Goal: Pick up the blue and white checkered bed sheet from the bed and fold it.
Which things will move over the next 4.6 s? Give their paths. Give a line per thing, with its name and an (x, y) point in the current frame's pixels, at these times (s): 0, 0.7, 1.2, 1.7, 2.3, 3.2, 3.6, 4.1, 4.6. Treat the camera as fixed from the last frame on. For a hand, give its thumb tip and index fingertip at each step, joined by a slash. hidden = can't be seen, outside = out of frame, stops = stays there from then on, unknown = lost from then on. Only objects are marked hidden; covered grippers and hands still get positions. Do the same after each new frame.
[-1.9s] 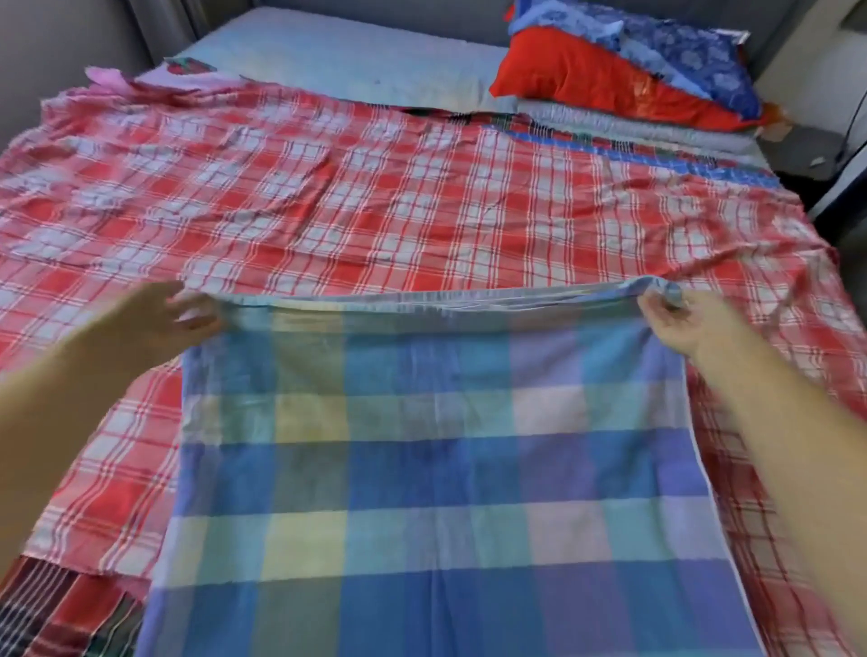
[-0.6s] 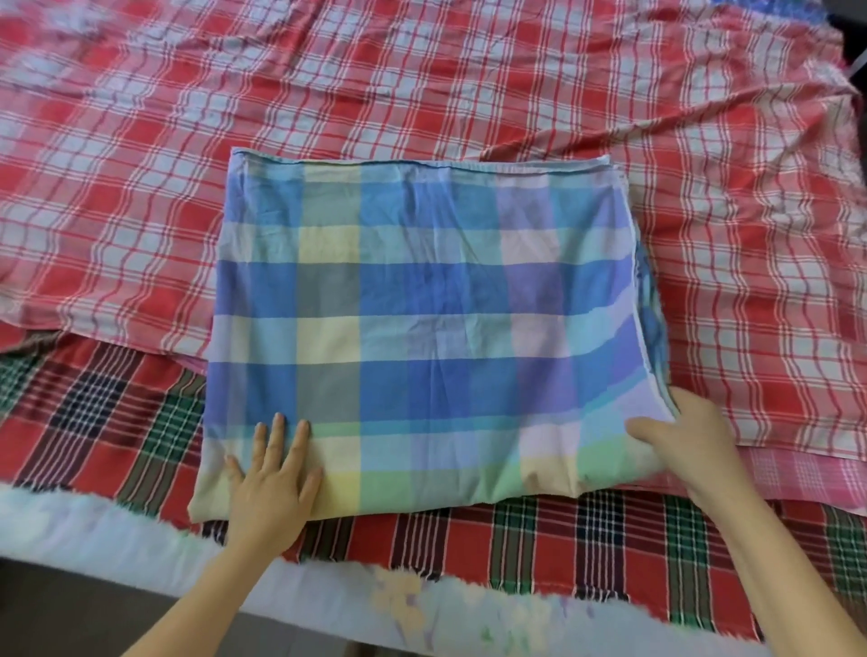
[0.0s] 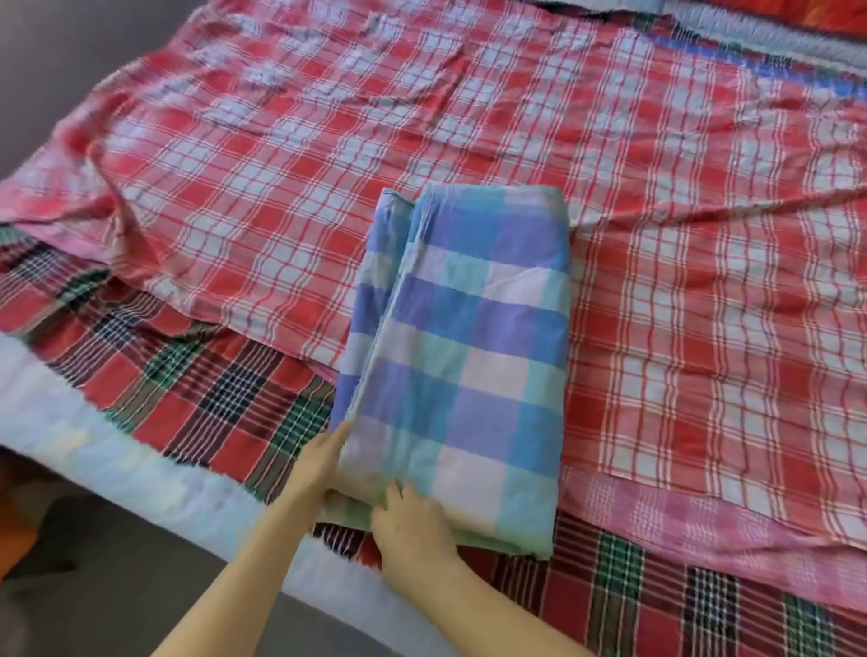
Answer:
blue pastel checkered bed sheet: (458, 366) (448, 373) (422, 367) (425, 372) (473, 585) (459, 510) (468, 490) (474, 487) (476, 488)
left hand: (357, 414)/(357, 446) (408, 432)/(368, 437) (345, 468)/(321, 484) (345, 478)/(319, 508) (283, 599)/(290, 626) (399, 416)/(391, 436) (419, 435)/(396, 410) (410, 378)/(377, 394) (456, 427)/(450, 395)
right hand: (390, 550)/(388, 517) (418, 307)/(444, 276) (348, 345)/(376, 313) (511, 485)/(530, 481) (593, 645)/(620, 629) (537, 410)/(559, 433) (536, 419)/(555, 404) (542, 380)/(549, 392) (495, 435)/(503, 402)

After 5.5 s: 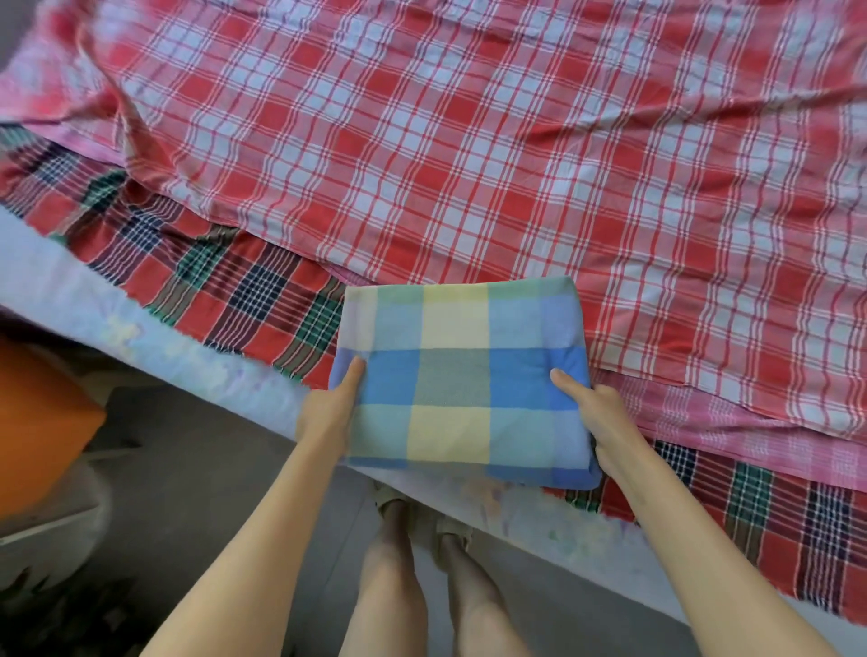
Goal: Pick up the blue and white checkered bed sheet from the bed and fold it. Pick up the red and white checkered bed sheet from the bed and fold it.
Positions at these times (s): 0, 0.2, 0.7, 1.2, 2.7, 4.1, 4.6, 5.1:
blue pastel checkered bed sheet: (463, 379) (423, 353) outside outside outside hidden hidden hidden
red and white checkered bed sheet: (522, 135) (522, 135) (522, 135) (522, 135) outside outside outside outside
left hand: (358, 357)/(346, 395) (306, 330)/(297, 369) outside outside outside outside outside outside
right hand: (546, 374)/(548, 386) (528, 333)/(525, 347) (189, 202)/(196, 210) outside/(18, 233) (198, 105)/(187, 121) outside outside outside

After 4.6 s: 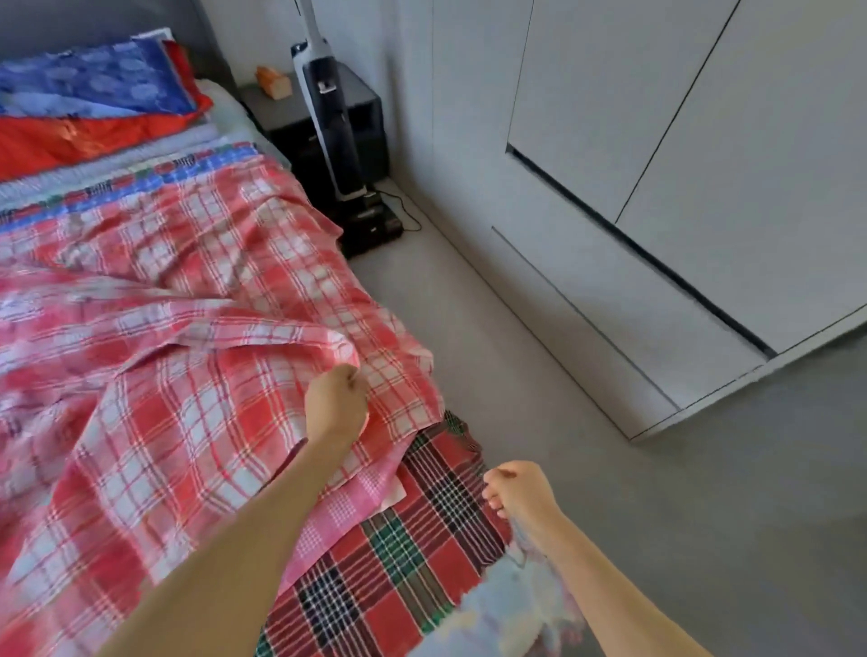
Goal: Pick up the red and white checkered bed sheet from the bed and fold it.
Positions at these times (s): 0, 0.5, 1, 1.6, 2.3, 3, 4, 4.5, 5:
red and white checkered bed sheet: (169, 366) (278, 357) (251, 365) (213, 377) (168, 403) (64, 445) hidden hidden hidden
left hand: (357, 370)/(360, 389) (371, 395)/(374, 409) (355, 403)/(362, 409) (331, 397)/(337, 404) (200, 472)/(208, 475) (161, 450)/(160, 449) unknown
right hand: (492, 477)/(482, 490) (444, 413)/(451, 415) (447, 394)/(447, 394) (441, 385)/(445, 379) (358, 422)/(371, 430) (294, 377)/(297, 383) unknown

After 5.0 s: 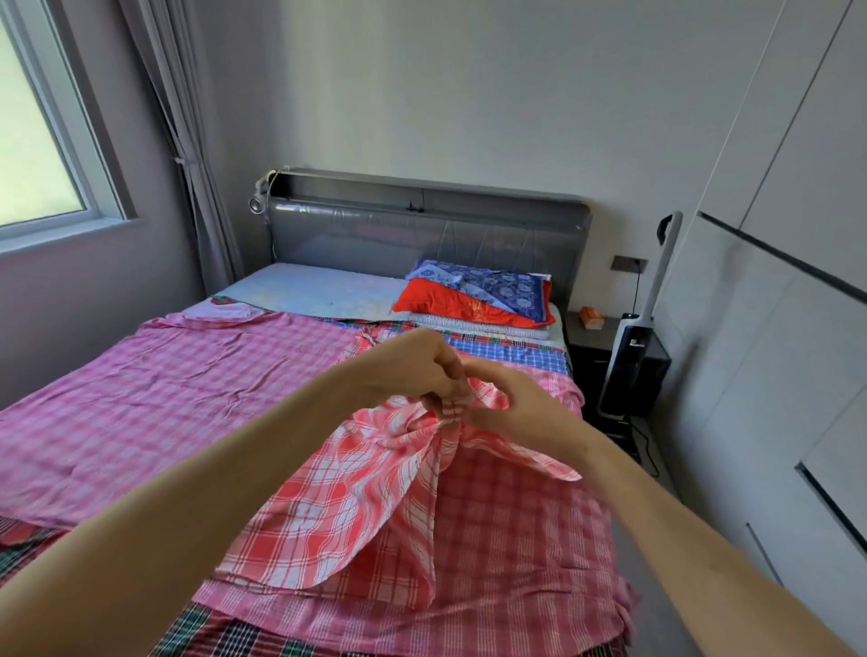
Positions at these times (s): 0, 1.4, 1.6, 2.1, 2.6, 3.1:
red and white checkered bed sheet: (373, 481) (476, 349) (487, 360) (453, 478) (433, 469) (416, 452)
left hand: (464, 394)/(461, 398) (422, 337)/(412, 357) (421, 347)/(414, 356) (485, 427)/(482, 393) (414, 423)/(404, 421) (366, 506)/(365, 496)
right hand: (451, 411)/(435, 379) (519, 80)/(528, 91) (558, 125)/(569, 135) (526, 419)/(533, 363) (463, 395)/(492, 405) (430, 325)/(450, 331)

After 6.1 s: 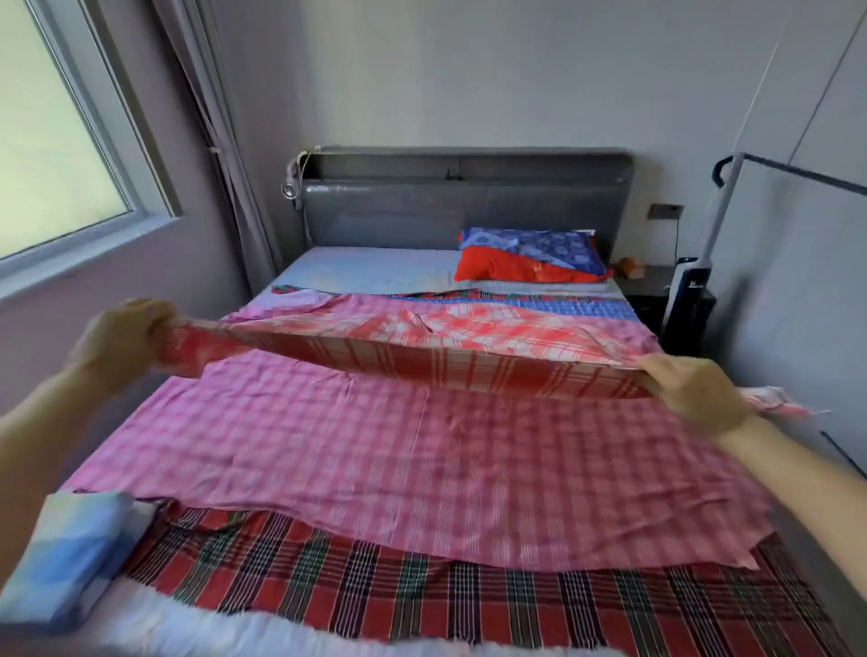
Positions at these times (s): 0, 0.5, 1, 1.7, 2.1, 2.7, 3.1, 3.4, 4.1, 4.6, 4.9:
red and white checkered bed sheet: (440, 350) (418, 476) (412, 480) (495, 458) (536, 516) (564, 549) (546, 557) (546, 543) (549, 537) (534, 480) (509, 442)
right hand: (633, 367)/(639, 367) (616, 641)/outside outside (597, 584)/(601, 600) (624, 606)/(635, 607) outside outside outside outside (610, 492)/(605, 490) (578, 447)/(573, 443)

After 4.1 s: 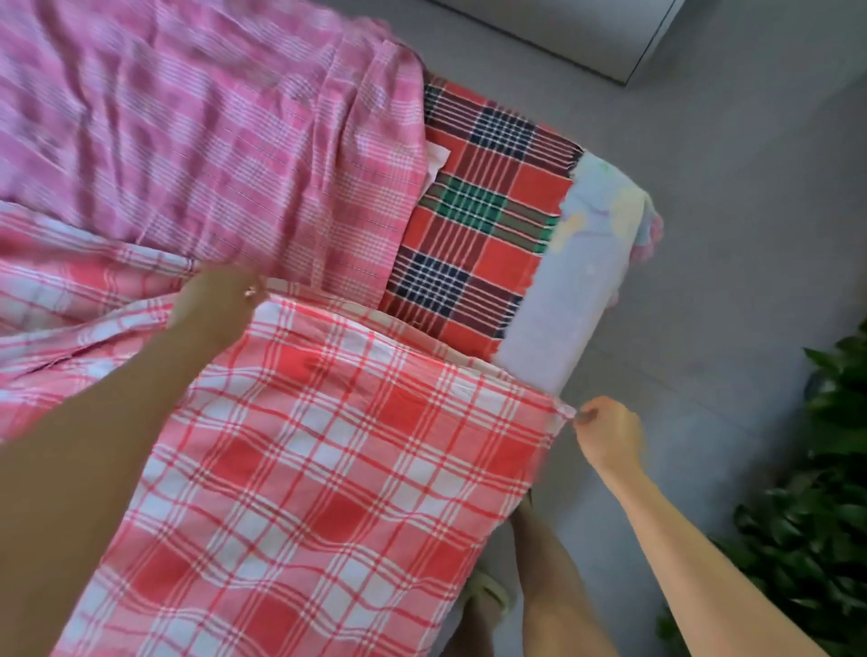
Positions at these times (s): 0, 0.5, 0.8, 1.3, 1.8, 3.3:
red and white checkered bed sheet: (257, 461) (149, 419) (51, 410) outside outside outside
left hand: (262, 291)/(255, 286) (138, 316)/(153, 302) (30, 362)/(25, 349) outside outside outside
right hand: (583, 418)/(575, 424) (241, 290)/(239, 292) (139, 272)/(132, 271) (87, 161)/(33, 142) (124, 177)/(72, 153) (125, 178)/(77, 151)

